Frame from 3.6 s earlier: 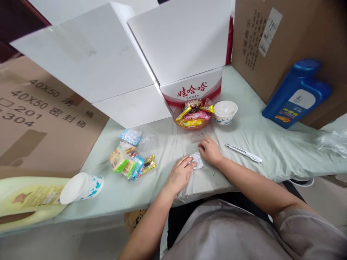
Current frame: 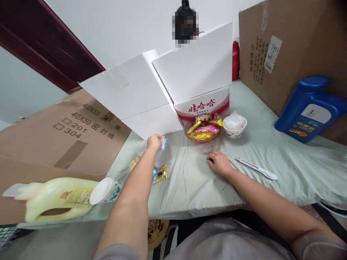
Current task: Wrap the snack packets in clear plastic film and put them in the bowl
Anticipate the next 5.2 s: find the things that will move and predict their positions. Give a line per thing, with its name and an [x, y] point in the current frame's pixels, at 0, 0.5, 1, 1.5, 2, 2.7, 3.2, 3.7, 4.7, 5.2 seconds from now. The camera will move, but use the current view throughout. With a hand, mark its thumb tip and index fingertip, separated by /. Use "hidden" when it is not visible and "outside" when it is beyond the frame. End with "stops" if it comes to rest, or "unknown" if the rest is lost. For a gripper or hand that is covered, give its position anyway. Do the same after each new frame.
blue snack packet: [182, 160] [206, 169] [206, 168] [206, 169] [205, 170] [207, 170] [212, 176] [204, 123] stops
clear plastic film: [176, 156] [204, 166] [203, 166] [206, 167] [202, 167] [199, 160] [205, 156] [207, 161] [208, 180] [210, 186]
white utility knife: [257, 168] [257, 168] [240, 162] [224, 168] [252, 167] stops
right hand: [209, 160]/[207, 162] [217, 152]/[214, 148] [245, 165]/[242, 161] [229, 168]/[223, 166] [218, 168]/[217, 161] [210, 175]/[208, 172] [219, 182]/[210, 172] [209, 131]/[205, 123] [238, 196]/[232, 197] [238, 180]/[237, 175]

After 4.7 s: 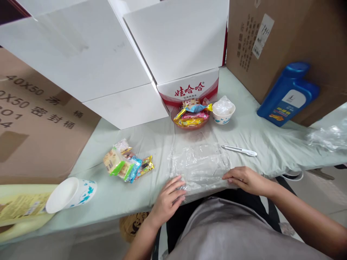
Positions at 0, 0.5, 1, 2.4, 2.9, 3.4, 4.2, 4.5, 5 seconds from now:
clear plastic film: [198, 166] [201, 172] [203, 166] [202, 167] [206, 167] [206, 163] [202, 166] [199, 164] [197, 165]
left hand: [182, 195]/[186, 191] [176, 164]/[173, 158] [182, 159]/[177, 150] [198, 185]/[197, 164] [180, 185]/[183, 184] [178, 159]/[177, 152] [218, 199]/[218, 174] [218, 197]/[213, 168] [201, 187]/[203, 175]
right hand: [229, 177]/[223, 178] [226, 163]/[225, 159] [228, 161]/[228, 157] [223, 188]/[212, 173] [236, 176]/[229, 176] [233, 161]/[234, 154] [207, 163]/[206, 165] [189, 155]/[192, 158] [193, 153]/[190, 150]

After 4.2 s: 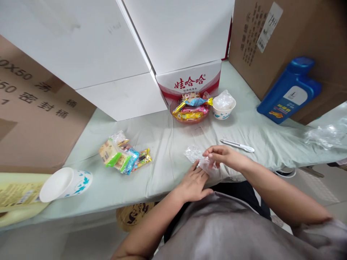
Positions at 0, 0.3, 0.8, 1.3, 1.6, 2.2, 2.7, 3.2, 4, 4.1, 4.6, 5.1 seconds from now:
left hand: [214, 192]/[215, 168] [213, 190]/[210, 162] [198, 181]/[200, 169] [192, 158]/[192, 159] [194, 161]/[193, 157] [193, 162]/[197, 156] [192, 163]/[196, 153] [192, 160]/[195, 156] [188, 160]/[191, 157] [188, 160]/[192, 157] [190, 161]/[193, 157] [116, 155]/[111, 146]
right hand: [205, 156]/[204, 159] [187, 149]/[189, 152] [191, 147]/[188, 144] [205, 186]/[196, 178] [207, 172]/[201, 165] [210, 174]/[203, 167] [201, 157]/[199, 157] [202, 146]/[202, 144] [214, 106]/[219, 107] [211, 113]/[219, 112] unknown

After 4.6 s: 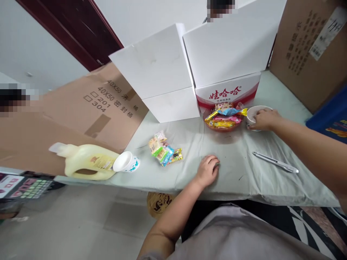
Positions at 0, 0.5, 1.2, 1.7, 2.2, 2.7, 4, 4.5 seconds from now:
white utility knife: [276, 162] [270, 158] [267, 157] [252, 158] [280, 158] stops
green-edged cracker packet: [156, 147] [158, 149] [225, 159] [227, 159] [223, 157] [225, 159] [226, 160] [215, 145]
clear plastic film: hidden [157, 147] [226, 158] [228, 157] [218, 156] [228, 159] [221, 172] [217, 171]
left hand: [217, 167]/[220, 164] [158, 148]/[156, 141] [214, 157]/[213, 151] [222, 165]/[219, 157] [208, 159]/[203, 149] [200, 152]/[200, 152] [221, 168]/[224, 157] [212, 152]/[214, 143]

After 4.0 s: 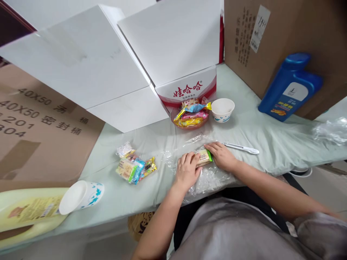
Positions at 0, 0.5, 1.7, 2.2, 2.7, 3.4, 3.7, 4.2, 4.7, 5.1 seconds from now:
white utility knife: [242, 148] [242, 148] [242, 148] [242, 148] [242, 148] [242, 148] [242, 148] [259, 146] [253, 143] [253, 143]
green-edged cracker packet: [202, 157] [189, 145] [186, 117] stops
clear plastic film: [200, 170] [195, 171] [196, 164] [199, 165] [202, 167] [200, 157] [198, 157] [203, 154] [203, 155] [204, 158]
left hand: [199, 167]/[199, 155] [187, 153]/[188, 143] [186, 181]/[187, 175] [182, 194]/[188, 193] [178, 178]/[179, 176] [178, 153]/[177, 155] [174, 150]/[171, 147] [205, 173]/[204, 158] [183, 178]/[185, 172] [176, 173]/[180, 172]
right hand: [211, 153]/[202, 146] [210, 154]/[204, 150] [210, 153]/[205, 147] [220, 171]/[214, 164] [231, 174]/[226, 174] [221, 149]/[222, 146] [220, 149]/[222, 146] [224, 147]/[224, 138] [229, 169]/[223, 159] [234, 164]/[230, 164]

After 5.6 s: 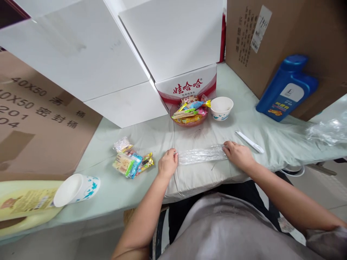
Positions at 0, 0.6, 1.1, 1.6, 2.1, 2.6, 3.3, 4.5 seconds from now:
clear plastic film: [201, 155] [201, 155] [212, 166] [206, 159] [207, 158] [207, 157] [209, 161] [202, 155]
left hand: [175, 154]/[175, 152] [200, 171]/[197, 155] [213, 187]/[217, 173] [206, 180]/[201, 157] [200, 174]/[204, 165] [200, 157]/[201, 157] [204, 162]/[206, 154] [200, 157]/[203, 152]
right hand: [225, 147]/[226, 145] [215, 170]/[213, 150] [235, 182]/[226, 184] [201, 146]/[199, 144] [201, 144]/[204, 140] [204, 146]/[204, 140] [212, 177]/[210, 179] [208, 158]/[203, 155]

